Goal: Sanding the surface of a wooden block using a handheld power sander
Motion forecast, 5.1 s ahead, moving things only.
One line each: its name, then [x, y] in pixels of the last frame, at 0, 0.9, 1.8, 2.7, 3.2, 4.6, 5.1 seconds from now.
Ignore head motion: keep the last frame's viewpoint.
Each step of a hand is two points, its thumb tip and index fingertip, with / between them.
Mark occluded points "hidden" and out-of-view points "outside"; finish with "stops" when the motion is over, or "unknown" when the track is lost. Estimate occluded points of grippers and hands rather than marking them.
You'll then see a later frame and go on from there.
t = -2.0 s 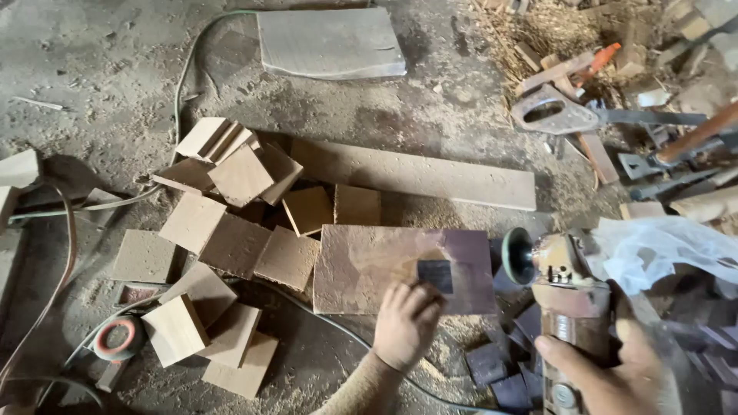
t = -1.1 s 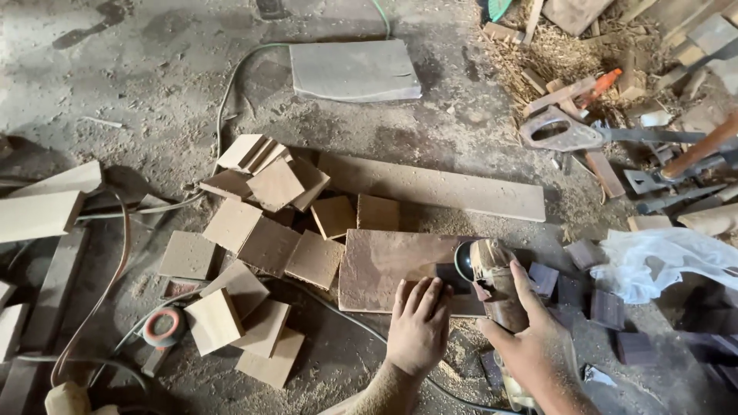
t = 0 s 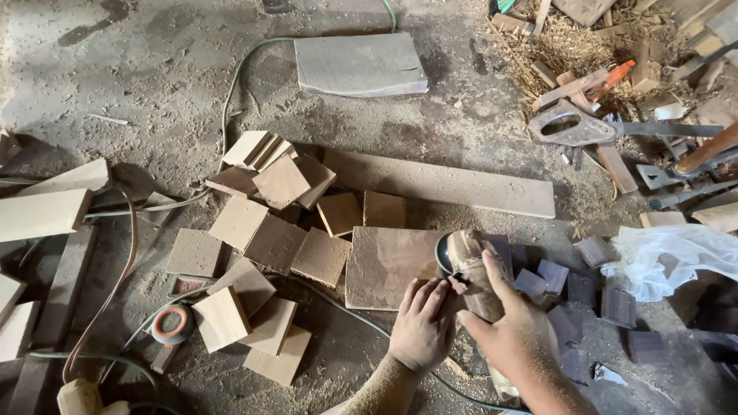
handheld power sander: [475, 280] [512, 288] [488, 281] [472, 281] [471, 280] hidden hidden
small dark wooden block: [489, 349] [489, 349] [489, 349] [489, 349] [489, 349] [489, 349] [508, 352]
left hand: [455, 312]/[454, 286] [470, 304]/[419, 267] [473, 335]/[448, 290] stops
right hand: [466, 317]/[490, 255] [498, 325]/[536, 264] [476, 318]/[507, 260] [466, 319]/[485, 256] [464, 315]/[485, 256] unknown

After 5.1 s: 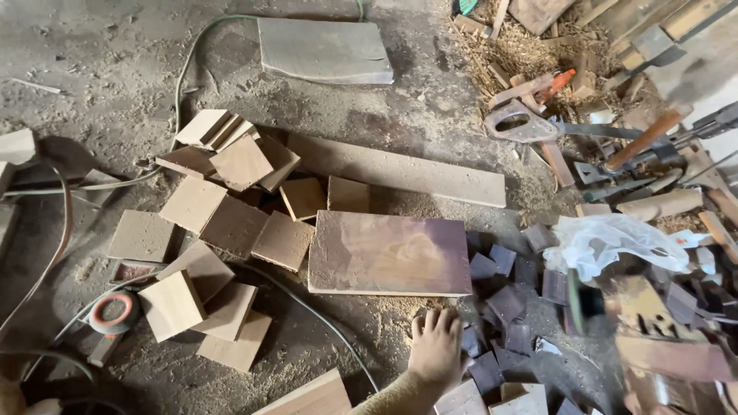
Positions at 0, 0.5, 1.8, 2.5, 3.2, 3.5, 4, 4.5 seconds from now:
handheld power sander: hidden [572, 318] [460, 270] [455, 270] [458, 270] [486, 262] [503, 272] [476, 273]
small dark wooden block: [466, 342] [417, 263] [414, 259] hidden hidden [418, 259] stops
left hand: [468, 353]/[458, 321] [425, 263]/[417, 260] [421, 259]/[408, 255] [420, 261]/[406, 260] [422, 261]/[411, 253] [422, 260]/[411, 260] [415, 259]/[425, 250] [425, 260]/[418, 256]

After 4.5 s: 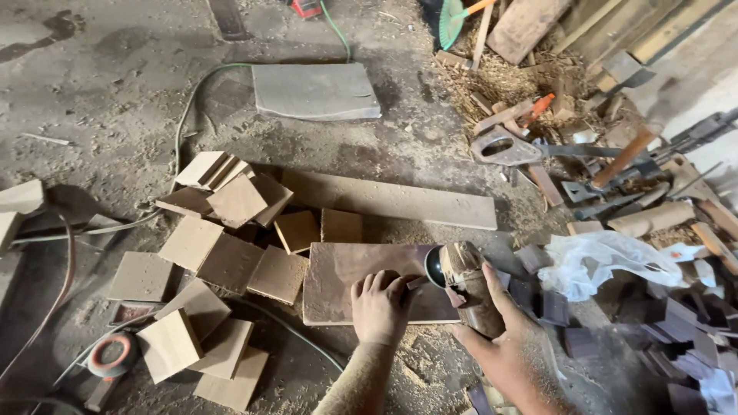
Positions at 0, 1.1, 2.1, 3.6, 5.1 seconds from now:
handheld power sander: [470, 294] [465, 291] [505, 293] [473, 295] [479, 286]
right hand: [459, 332]/[488, 267] [457, 329]/[482, 262] [485, 329]/[529, 270] [467, 333]/[489, 267] [470, 325]/[494, 259]

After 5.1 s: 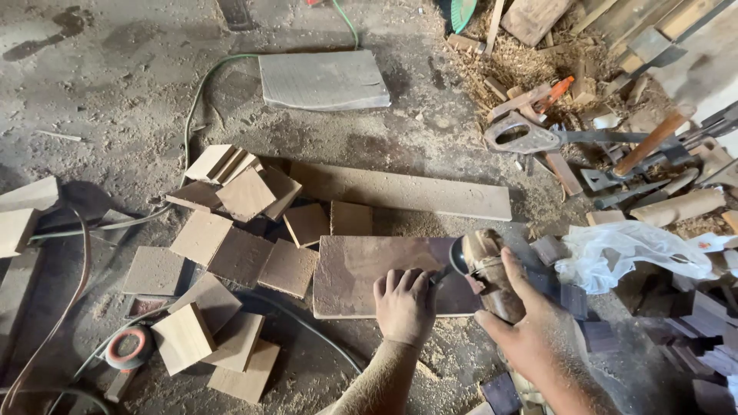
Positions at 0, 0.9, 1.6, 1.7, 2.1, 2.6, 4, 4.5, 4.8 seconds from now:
handheld power sander: [492, 280] [477, 294] [521, 284] [526, 288] [498, 296] [474, 301] [494, 288] [514, 295] [507, 293]
left hand: [440, 279]/[431, 275] [440, 281]/[430, 279] [438, 278]/[429, 280] [428, 278]/[429, 279] [436, 283]/[432, 280] [441, 279]/[427, 287] [439, 283]/[433, 278] [430, 281]/[411, 256] [419, 268]/[409, 249]
right hand: [484, 320]/[508, 252] [469, 338]/[494, 268] [503, 324]/[548, 259] [509, 328]/[555, 263] [482, 338]/[523, 266] [464, 344]/[490, 274] [483, 327]/[512, 260] [494, 333]/[540, 272] [487, 330]/[532, 271]

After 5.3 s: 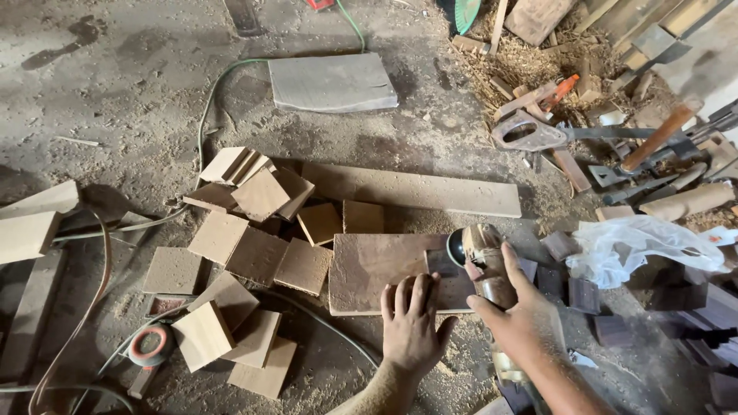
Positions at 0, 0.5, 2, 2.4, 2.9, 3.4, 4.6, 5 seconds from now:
handheld power sander: [489, 270] [479, 270] [461, 269] [459, 271] [471, 277] [455, 267] [525, 287] [502, 275]
left hand: [456, 316]/[432, 274] [453, 318]/[433, 275] [450, 321]/[432, 278] [450, 323]/[434, 280] [450, 323]/[432, 279] [448, 322]/[434, 282] [447, 286]/[445, 268] [470, 318]/[446, 275]
right hand: [473, 302]/[514, 243] [469, 305]/[498, 246] [452, 301]/[476, 244] [447, 302]/[475, 245] [464, 309]/[489, 251] [445, 298]/[467, 238] [510, 322]/[549, 265] [487, 309]/[527, 252]

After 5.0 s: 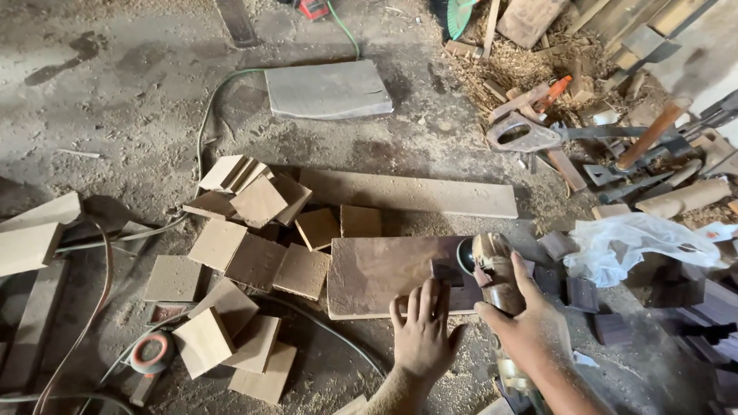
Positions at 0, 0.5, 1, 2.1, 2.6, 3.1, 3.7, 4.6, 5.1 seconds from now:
handheld power sander: [497, 278] [478, 276] [457, 275] [457, 277] [504, 276] [535, 290] [519, 289] [466, 278] [453, 276]
left hand: [468, 321]/[442, 280] [464, 331]/[445, 287] [461, 334]/[445, 294] [460, 334]/[444, 294] [459, 334]/[443, 290] [455, 273]/[444, 258] [443, 304]/[438, 278] [461, 332]/[441, 287] [460, 328]/[445, 290]
right hand: [483, 312]/[521, 255] [468, 309]/[498, 251] [451, 309]/[472, 251] [450, 309]/[470, 252] [489, 308]/[529, 252] [515, 327]/[559, 273] [500, 323]/[544, 266] [456, 309]/[485, 254] [446, 311]/[467, 253]

